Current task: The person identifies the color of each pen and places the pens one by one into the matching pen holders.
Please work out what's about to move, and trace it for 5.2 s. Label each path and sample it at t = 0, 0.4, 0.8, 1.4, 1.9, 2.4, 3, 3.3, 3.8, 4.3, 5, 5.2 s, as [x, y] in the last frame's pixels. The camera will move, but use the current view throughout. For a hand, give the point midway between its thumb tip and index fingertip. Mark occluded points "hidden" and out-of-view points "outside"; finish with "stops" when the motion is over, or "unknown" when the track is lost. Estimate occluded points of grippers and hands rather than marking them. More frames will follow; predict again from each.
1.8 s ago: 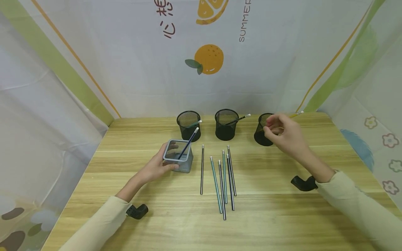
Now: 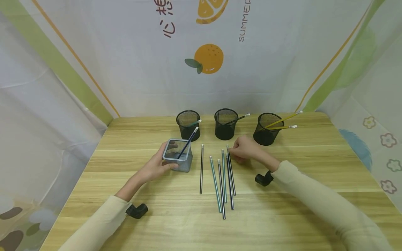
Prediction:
black pencil: [232, 170] [232, 171] [232, 170] [234, 171] [239, 172] [239, 168] [238, 153] [239, 146] [246, 135] [253, 123] [259, 105] [257, 106]
right hand: [231, 155] [228, 155] [228, 155] [228, 155] [230, 155] [234, 152] [238, 136] [241, 129] [253, 118] [263, 108] [272, 94] [270, 95]

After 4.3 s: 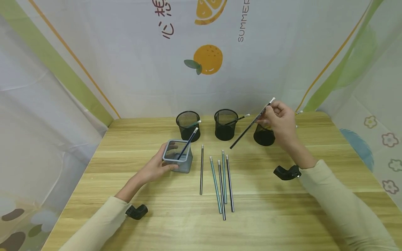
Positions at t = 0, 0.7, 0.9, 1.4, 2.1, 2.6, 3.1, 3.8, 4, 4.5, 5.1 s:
black pencil: [252, 123] [258, 105] [256, 107] [249, 108] [242, 113] [237, 118] stops
right hand: [263, 109] [272, 95] [269, 96] [259, 97] [250, 104] [248, 106] [249, 107] [237, 128] [235, 139] [234, 150] [232, 158]

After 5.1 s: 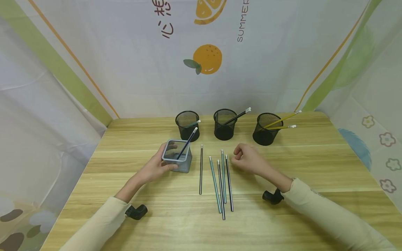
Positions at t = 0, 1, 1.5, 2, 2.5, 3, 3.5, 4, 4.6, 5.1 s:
dark blue pencil: [229, 183] [229, 183] [235, 182] [243, 182] [244, 173] [237, 152] [231, 138] [221, 133] [210, 128] [198, 136]
right hand: [231, 158] [225, 170] [231, 172] [238, 171] [236, 161] [235, 144] [232, 132] [222, 126] [212, 122] [201, 130]

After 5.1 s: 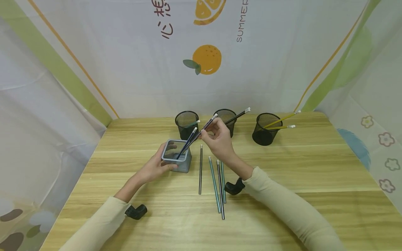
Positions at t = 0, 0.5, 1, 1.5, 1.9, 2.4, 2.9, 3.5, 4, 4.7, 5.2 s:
dark blue pencil: [197, 136] [190, 142] [187, 142] stops
teal pencil: [224, 177] [224, 177] [224, 177] [224, 177] [224, 177] [224, 177] [224, 177] [224, 177] [230, 177] [238, 178] [240, 169]
right hand: [201, 130] [193, 137] [202, 142] [213, 145] [223, 151] [229, 156] [224, 159] [221, 160] [221, 159] [227, 161] [232, 151]

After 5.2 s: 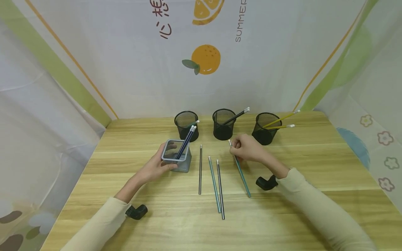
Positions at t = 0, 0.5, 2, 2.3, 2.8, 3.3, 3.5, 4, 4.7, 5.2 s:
teal pencil: [240, 169] [240, 161] [238, 126] [236, 120] [226, 111] [216, 107] [214, 107] [209, 109] [202, 115] [181, 125]
right hand: [231, 151] [234, 144] [245, 113] [244, 109] [235, 101] [226, 97] [224, 96] [219, 99] [210, 105] [207, 126]

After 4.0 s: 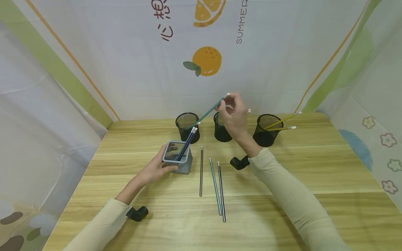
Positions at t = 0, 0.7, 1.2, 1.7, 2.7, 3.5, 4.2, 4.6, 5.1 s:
teal pencil: [210, 111] [203, 117] [181, 127] stops
dark blue pencil: [222, 192] [222, 192] [222, 192] [222, 192] [222, 192] [222, 192] [223, 191] [232, 189] [236, 186]
right hand: [220, 101] [211, 107] [208, 127] [214, 141] [222, 157] [219, 171] [220, 170] [220, 170] [225, 169]

